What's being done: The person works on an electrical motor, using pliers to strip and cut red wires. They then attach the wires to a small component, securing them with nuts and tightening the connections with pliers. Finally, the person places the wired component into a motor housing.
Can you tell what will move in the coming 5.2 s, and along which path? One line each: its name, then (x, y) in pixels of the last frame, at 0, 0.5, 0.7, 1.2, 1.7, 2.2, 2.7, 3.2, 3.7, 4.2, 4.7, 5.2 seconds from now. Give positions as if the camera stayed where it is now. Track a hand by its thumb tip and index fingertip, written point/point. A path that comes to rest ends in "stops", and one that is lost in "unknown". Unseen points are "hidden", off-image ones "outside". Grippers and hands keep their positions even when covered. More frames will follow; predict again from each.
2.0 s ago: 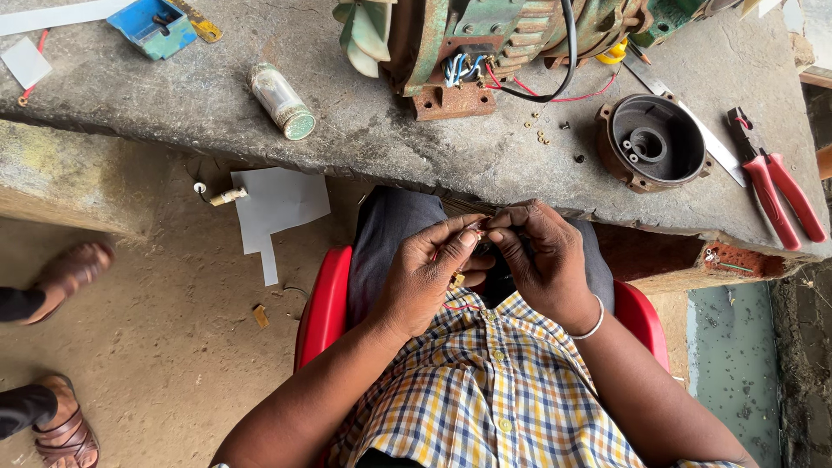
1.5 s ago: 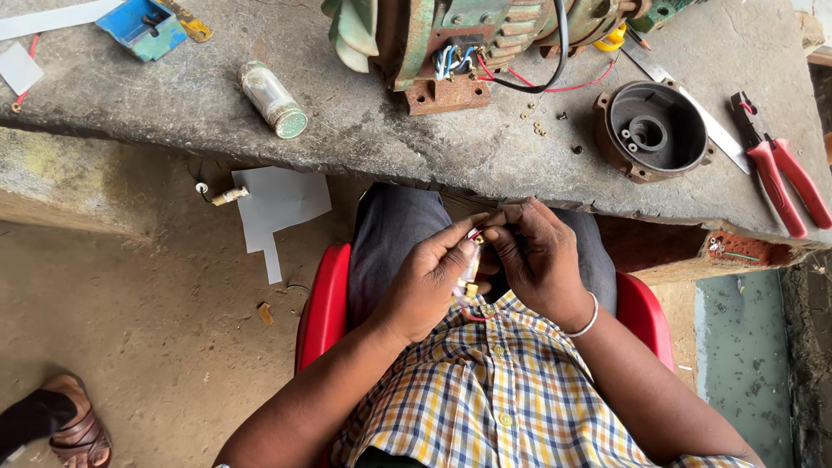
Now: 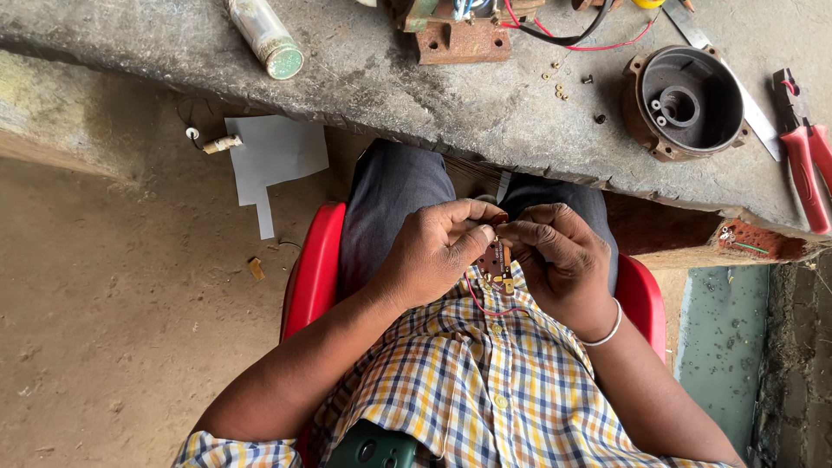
red-brown switch plate with brass contacts: (495, 259) (498, 264) (504, 260) (494, 264) (494, 269) (495, 273) (493, 278) (503, 268) (512, 258) (523, 254) (519, 228) (524, 234)
left hand: (487, 228)/(501, 216) (489, 229)/(503, 210) (497, 235)/(510, 203) (502, 237)/(507, 227) (505, 237)/(506, 231) (499, 235)/(518, 220) (480, 249)/(497, 225) (500, 219)/(489, 198) (501, 250)/(518, 222) (514, 253)/(534, 225) (519, 238)/(532, 199) (529, 245)/(549, 200)
right hand: (509, 238)/(505, 228) (507, 241)/(506, 231) (517, 233)/(518, 225) (518, 233)/(523, 222) (516, 234)/(523, 228) (519, 238)/(523, 235) (510, 261)/(511, 238) (495, 248)/(492, 217) (530, 250)/(535, 237) (533, 244)/(544, 235) (522, 240)/(525, 232) (528, 244)/(528, 237)

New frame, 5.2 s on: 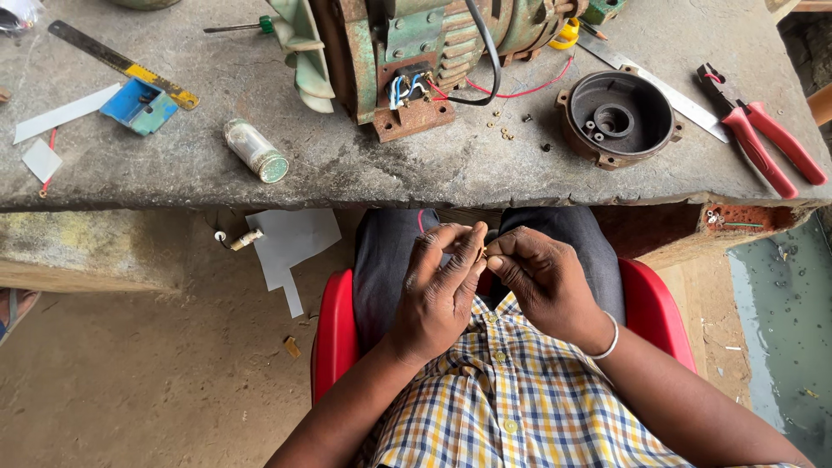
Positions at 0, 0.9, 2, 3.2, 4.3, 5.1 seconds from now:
red-brown switch plate with brass contacts: (480, 256) (476, 239) (465, 238) (444, 238) (443, 239) (437, 235)
small brass nut: hidden hidden hidden (507, 134) (455, 239) (451, 233)
left hand: (486, 264)/(484, 223) (480, 275)/(487, 249) (478, 300)/(507, 288) (437, 247)/(429, 201) (447, 251)/(434, 206) (446, 251)/(427, 206)
right hand: (489, 263)/(489, 258) (495, 257)/(485, 266) (495, 285)/(480, 279) (507, 132)/(511, 128) (465, 234)/(458, 229) (463, 237)/(457, 228)

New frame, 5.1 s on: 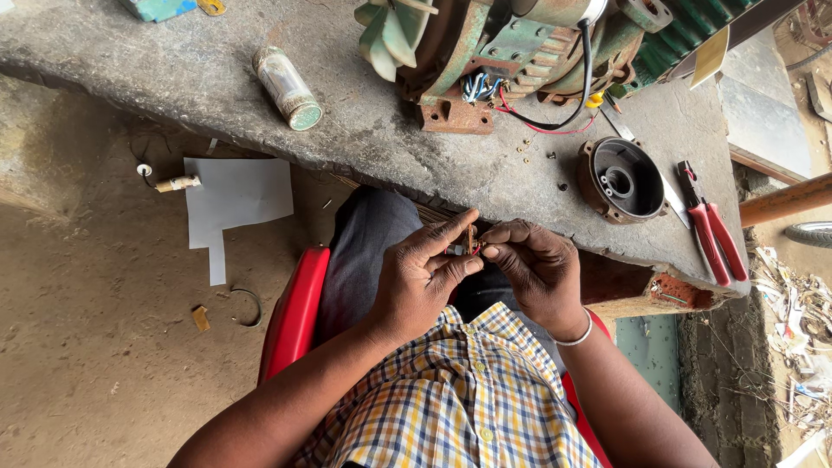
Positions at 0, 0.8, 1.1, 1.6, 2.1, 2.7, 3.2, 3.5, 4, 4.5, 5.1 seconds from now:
red-brown switch plate with brass contacts: (471, 243) (488, 254) (488, 255) (487, 251) (514, 254) (541, 256) (530, 250) (491, 244) (460, 247) (449, 250) (485, 255)
red-handled pliers: (705, 217) (705, 217) (705, 217) (705, 217) (705, 217) (705, 217) (705, 217) (705, 217) (712, 221) (744, 247) (584, 298)
small brass nut: (481, 246) (493, 253) (498, 257) (494, 255) hidden hidden hidden hidden hidden hidden hidden
left hand: (479, 262)/(476, 212) (486, 279)/(507, 239) (486, 276)/(491, 225) (487, 276)/(491, 225) (501, 270)/(505, 221) (539, 289)/(539, 246) (531, 283)/(527, 246) (487, 255)/(500, 224) (457, 234)/(467, 198) (442, 233)/(459, 206) (490, 272)/(500, 228)
right hand: (492, 253)/(490, 243) (488, 243)/(484, 263) (507, 259)/(500, 264) (503, 255)/(498, 262) (516, 264)/(510, 249) (553, 245)/(536, 236) (540, 246)/(532, 253) (616, 231)/(612, 241) (703, 228)/(724, 227) (748, 272)/(719, 239) (583, 330)/(625, 279)

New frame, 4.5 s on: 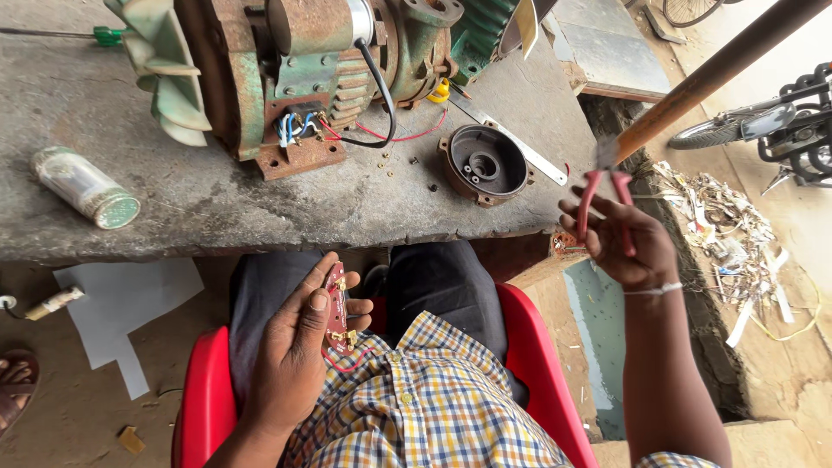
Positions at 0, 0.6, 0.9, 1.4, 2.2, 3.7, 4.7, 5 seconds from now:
red-brown switch plate with brass contacts: (338, 308) (366, 303) (368, 306) (375, 308) (378, 305) (381, 303) (380, 310) (381, 317)
red-handled pliers: (606, 186) (482, 296) (463, 302) (459, 310) (469, 298) (467, 312) (464, 308) (465, 319)
left hand: (321, 297)/(334, 260) (375, 318)/(372, 270) (379, 322)/(374, 273) (381, 328)/(377, 278) (379, 315)/(382, 270) (385, 326)/(383, 275) (386, 327)/(383, 281) (393, 338)/(392, 287)
right hand: (615, 208)/(586, 186) (501, 319)/(509, 263) (490, 311)/(489, 266) (491, 317)/(478, 272) (494, 314)/(491, 266) (496, 346)/(480, 283) (502, 317)/(481, 276) (503, 352)/(479, 289)

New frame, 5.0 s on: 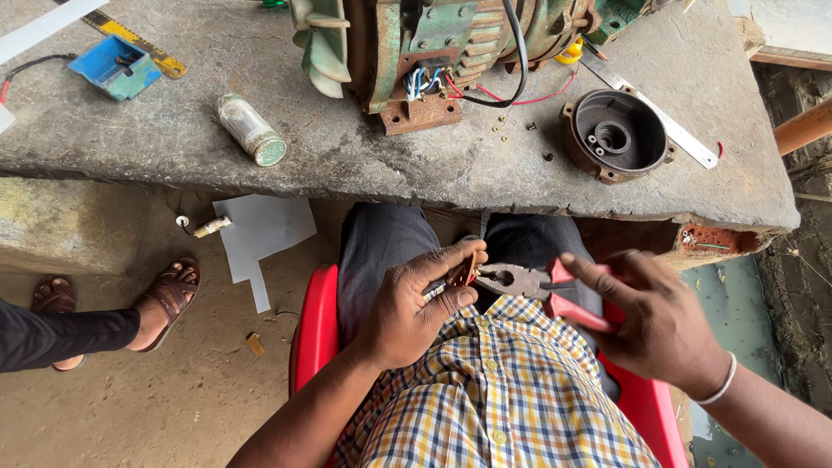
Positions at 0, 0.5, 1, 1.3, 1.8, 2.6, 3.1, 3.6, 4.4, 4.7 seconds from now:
red-brown switch plate with brass contacts: (463, 273) (460, 262) (462, 263) (465, 260) (528, 292) (473, 278) (472, 282) (431, 248) (440, 250) (433, 248)
red-handled pliers: (551, 287) (557, 285) (558, 275) (559, 272) (562, 311) (554, 301) (545, 300) (696, 159) (709, 133) (709, 133)
loose red wire: (533, 101) (533, 101) (533, 101) (533, 101) (533, 101) (533, 101) (533, 101) (533, 101) (533, 101) (503, 97)
left hand: (473, 295)/(478, 245) (467, 288)/(472, 238) (469, 288)/(471, 237) (468, 286)/(468, 239) (534, 320)/(535, 289) (480, 304)/(485, 246) (473, 296)/(480, 246) (406, 237)/(427, 205) (442, 266)/(432, 210) (445, 273)/(417, 225)
right hand: (586, 331)/(569, 261) (584, 340)/(573, 264) (596, 312)/(581, 248) (600, 297)/(584, 246) (573, 231)/(548, 179) (575, 349)/(563, 270) (572, 351)/(554, 272) (684, 201)/(712, 157) (579, 111)/(573, 105) (544, 99)/(535, 87)

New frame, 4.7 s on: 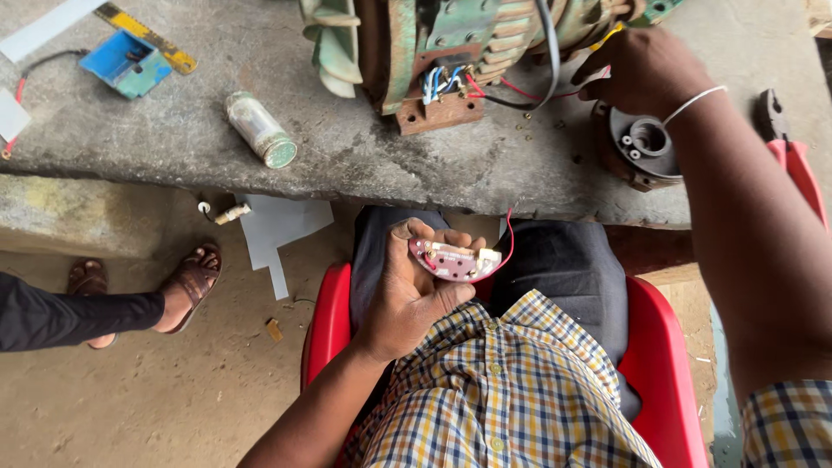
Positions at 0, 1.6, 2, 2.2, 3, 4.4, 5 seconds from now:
red-brown switch plate with brass contacts: (454, 260) (461, 252) (487, 274) (476, 282) (457, 279) hidden hidden
red-handled pliers: (785, 153) (785, 153) (785, 153) (785, 153) (644, 269) (490, 284) (488, 284)
loose red wire: (546, 96) (486, 330) (505, 310) (514, 334) (446, 281) (411, 295) (412, 282)
left hand: (465, 288)/(438, 234) (475, 275)/(452, 236) (475, 282)/(483, 270) (479, 286)/(483, 278) (461, 267)/(466, 254) (456, 260)/(460, 248) (487, 280)/(452, 266)
right hand: (586, 93)/(577, 79) (533, 302)/(554, 301) (503, 318)/(509, 302) (658, 237)/(676, 207) (640, 308)/(628, 291) (485, 314)/(481, 282) (493, 311)/(488, 285)

